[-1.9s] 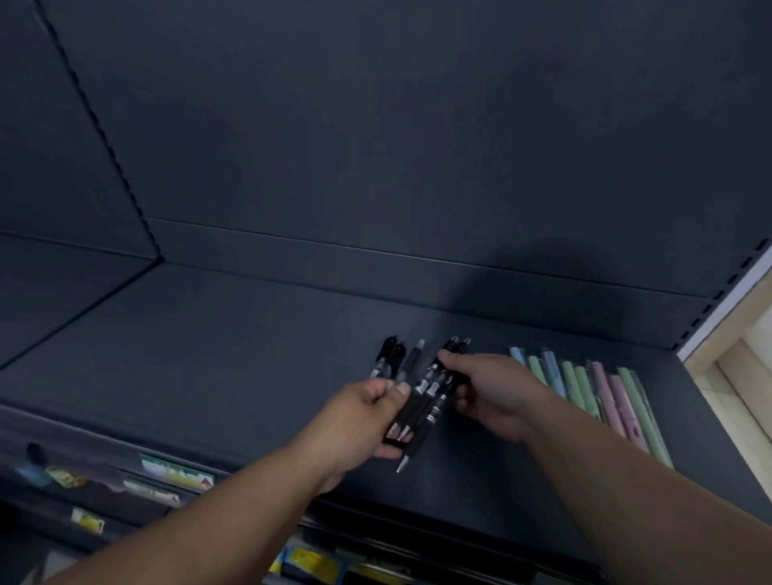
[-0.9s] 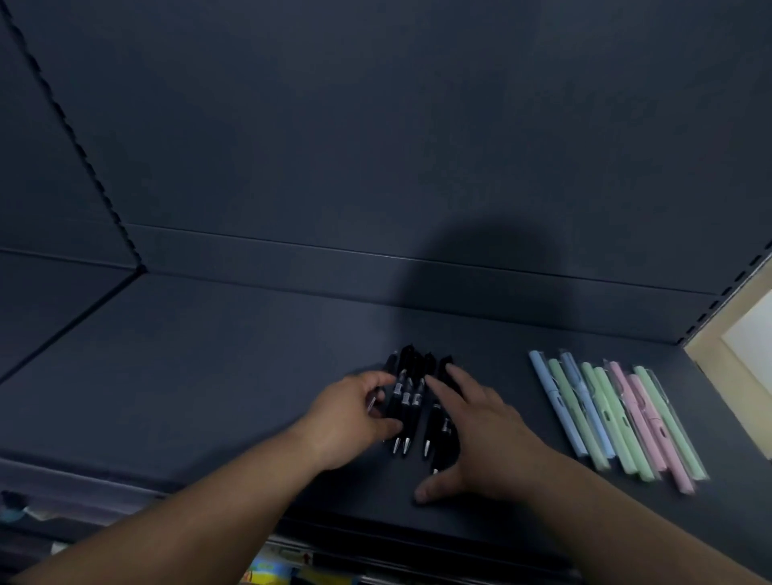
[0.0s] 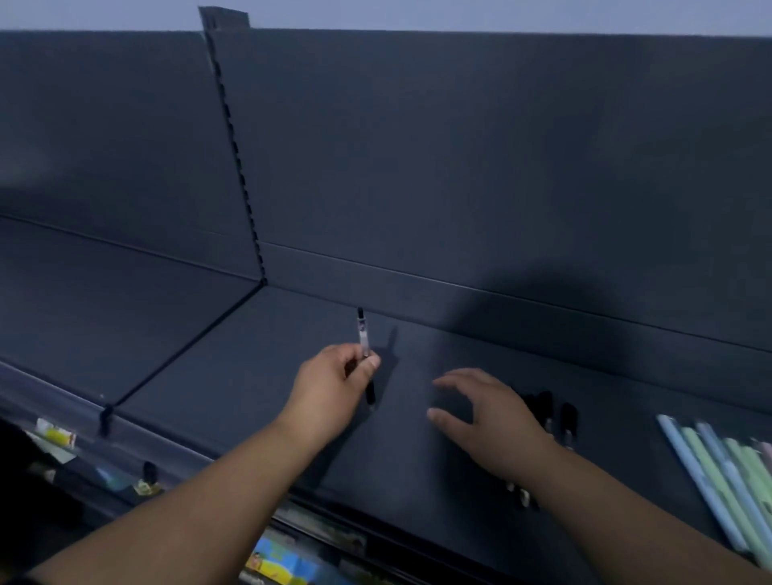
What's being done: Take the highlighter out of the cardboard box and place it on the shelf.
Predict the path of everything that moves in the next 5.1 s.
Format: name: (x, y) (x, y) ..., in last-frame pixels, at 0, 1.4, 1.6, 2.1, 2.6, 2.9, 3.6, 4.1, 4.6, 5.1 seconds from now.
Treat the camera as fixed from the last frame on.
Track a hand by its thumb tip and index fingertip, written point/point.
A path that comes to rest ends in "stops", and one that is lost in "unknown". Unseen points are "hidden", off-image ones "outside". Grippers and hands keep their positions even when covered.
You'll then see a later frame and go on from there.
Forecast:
clear pen with black grip: (365, 356) (258, 359) stops
left hand: (375, 356)/(377, 360) outside outside outside outside outside outside outside outside outside
right hand: (427, 411)/(430, 383) outside outside outside outside outside outside outside outside outside

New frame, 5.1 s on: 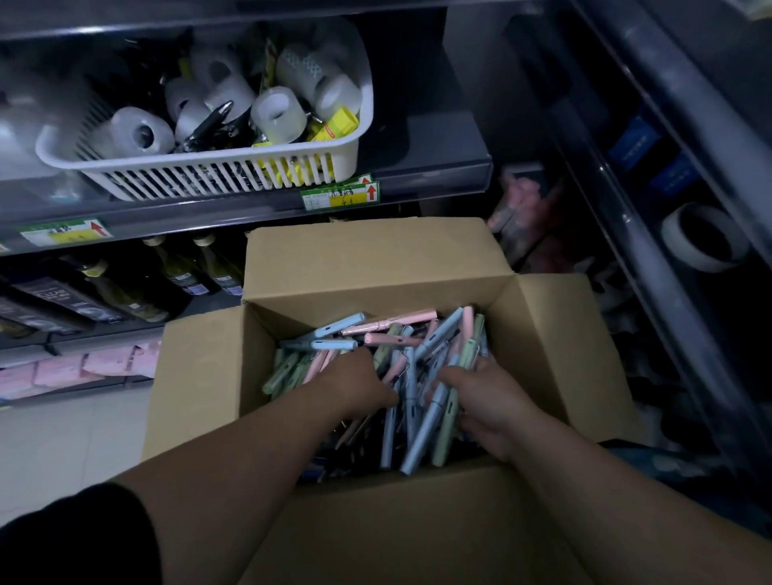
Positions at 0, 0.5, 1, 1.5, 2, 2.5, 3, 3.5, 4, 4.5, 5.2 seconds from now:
clear pen with black grip: hidden hidden (314, 348) (365, 360) (540, 469) hidden hidden hidden hidden hidden hidden
bunch of blue, green and pink highlighters: (446, 392) (449, 388) (437, 374) (454, 361) (694, 493) hidden hidden hidden hidden hidden hidden
pair of green and pink highlighters: (384, 374) (378, 363) (325, 296) (387, 308) (581, 370) hidden hidden hidden hidden hidden hidden
left hand: (393, 392)/(370, 366) (386, 370)/(360, 371) (334, 288)/(315, 283) (406, 318)/(403, 324) (629, 444)/(583, 407) unknown
right hand: (437, 377)/(433, 363) (436, 358)/(433, 350) (415, 335)/(413, 332) (424, 310)/(429, 303) (689, 418)/(670, 402) unknown

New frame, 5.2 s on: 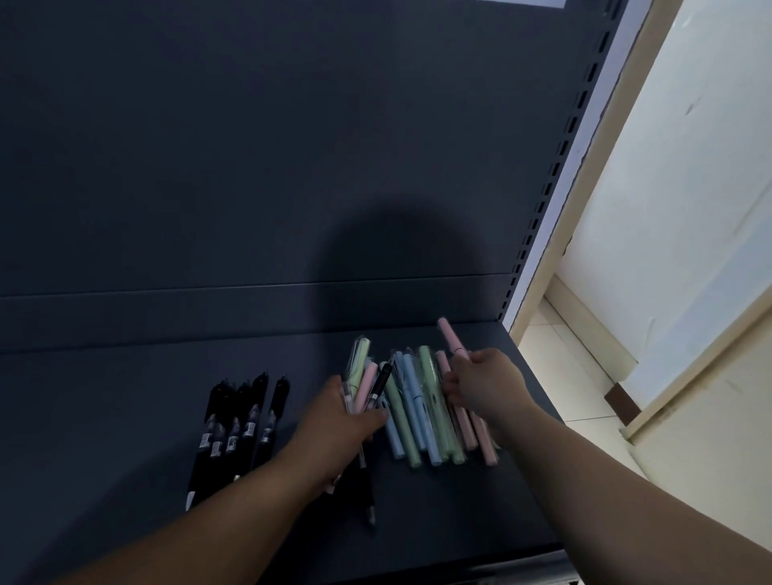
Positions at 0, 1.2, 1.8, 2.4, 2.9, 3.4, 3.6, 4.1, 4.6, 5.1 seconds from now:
clear pen with black grip: (361, 456) (291, 494) (319, 505) (340, 450) (366, 445) (370, 440) (368, 437) (327, 420) (181, 462) (103, 464)
black click pen: (378, 388) hidden (384, 441) (374, 388) (392, 381) (388, 374) (391, 370) (354, 405) (287, 448) (269, 469)
pair of green and pink highlighters: (358, 386) (314, 406) (384, 392) (465, 392) (476, 401) (472, 403) (471, 409) hidden hidden hidden
left hand: (387, 406)/(372, 387) (338, 402)/(343, 400) (375, 430)/(376, 423) (368, 388)/(372, 387) (386, 387)/(389, 387) (382, 382)/(390, 377) (384, 381)/(390, 375) (315, 357)/(339, 371) (205, 414)/(209, 387) (155, 411)/(147, 415)
right hand: (455, 353)/(449, 374) (326, 378)/(322, 393) (398, 354)/(397, 362) (461, 355)/(471, 373) (459, 367)/(488, 384) (455, 363)/(468, 345) (436, 344)/(442, 338) (359, 351)/(361, 368) (285, 400)/(301, 377) (204, 392)/(213, 378)

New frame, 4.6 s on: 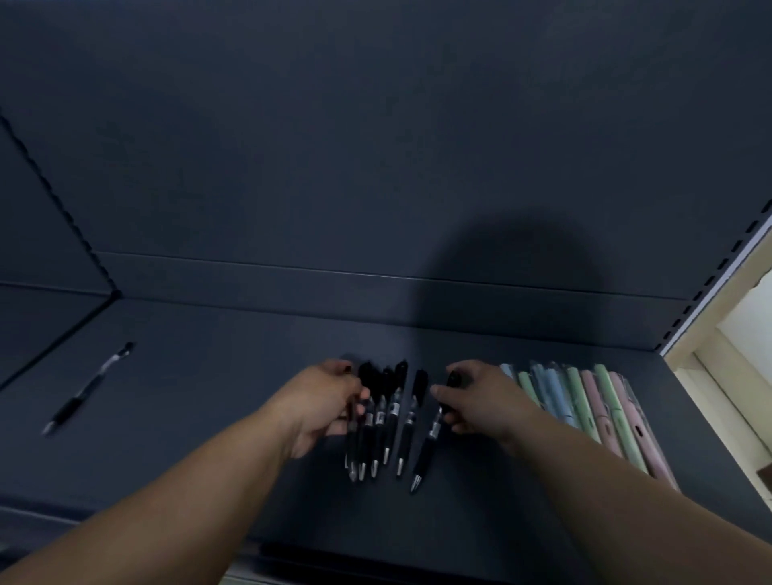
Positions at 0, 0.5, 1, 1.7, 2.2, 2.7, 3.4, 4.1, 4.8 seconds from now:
clear pen with black grip: (352, 422) (312, 411) (76, 363) (94, 375) (82, 386) stops
black click pen: (433, 434) (416, 449) hidden hidden hidden hidden hidden hidden hidden
left hand: (364, 385)/(365, 362) (325, 374)/(319, 375) (50, 365)/(62, 343) (66, 395)/(70, 361) outside unknown
right hand: (429, 388)/(441, 370) (363, 365)/(371, 354) (134, 416)/(160, 373) (89, 425)/(113, 381) outside outside outside outside outside

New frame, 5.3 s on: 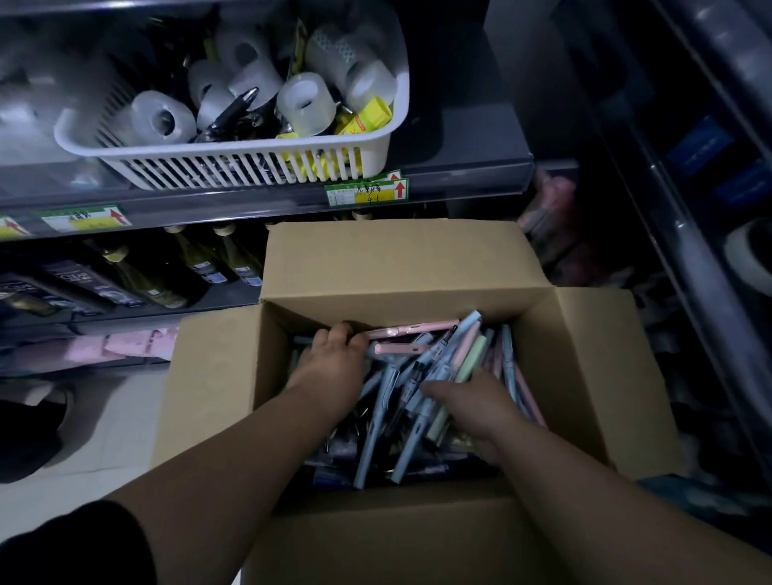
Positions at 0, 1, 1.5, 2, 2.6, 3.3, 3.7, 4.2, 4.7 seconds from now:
bunch of pastel highlighters: (444, 388) (490, 396) (495, 400) (565, 421) hidden hidden hidden hidden hidden
bunch of blue and pink highlighters: (368, 338) (409, 340) (405, 348) (414, 337) hidden hidden hidden hidden hidden
left hand: (367, 353)/(366, 327) (404, 349)/(411, 309) (390, 345)/(403, 326) (413, 340)/(395, 340) unknown
right hand: (417, 383)/(437, 379) (471, 370)/(473, 364) (475, 373)/(474, 377) (550, 383)/(536, 390) unknown

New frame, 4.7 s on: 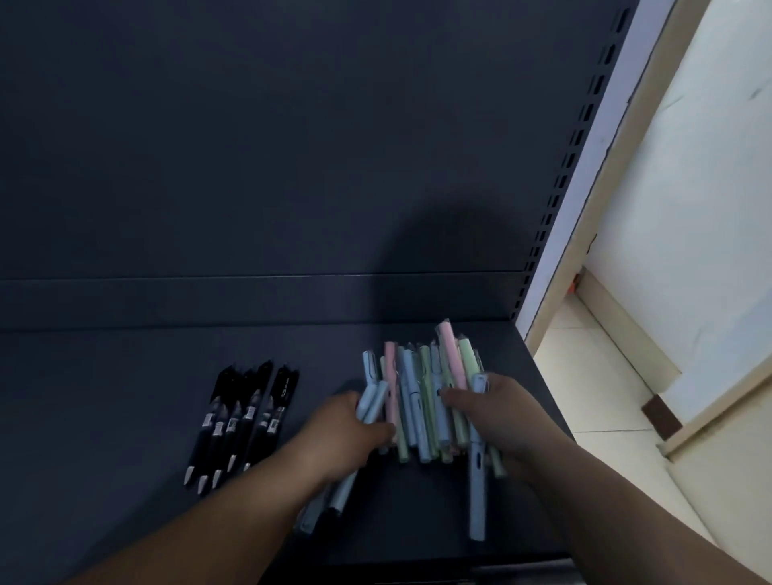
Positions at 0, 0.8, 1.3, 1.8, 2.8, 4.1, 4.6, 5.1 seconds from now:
bunch of pastel highlighters: (468, 410) (480, 411) (440, 410) (455, 413) (503, 408) (462, 401) (452, 402) (452, 402)
bunch of blue and pink highlighters: (358, 434) (351, 426) (370, 410) (374, 410) (376, 418) (371, 419) (379, 385) (366, 355)
left hand: (393, 424)/(378, 421) (383, 407)/(374, 401) (413, 361)/(414, 367) (415, 363)/(416, 378) (414, 389)/(401, 382) (407, 373)/(400, 382) (389, 326)/(411, 325) (353, 291)/(375, 293)
right hand: (439, 388)/(446, 399) (466, 382)/(468, 395) (408, 380)/(401, 395) (416, 387)/(422, 399) (492, 353)/(517, 360) (431, 427)/(446, 344) (379, 380)/(395, 369) (423, 360)/(419, 371)

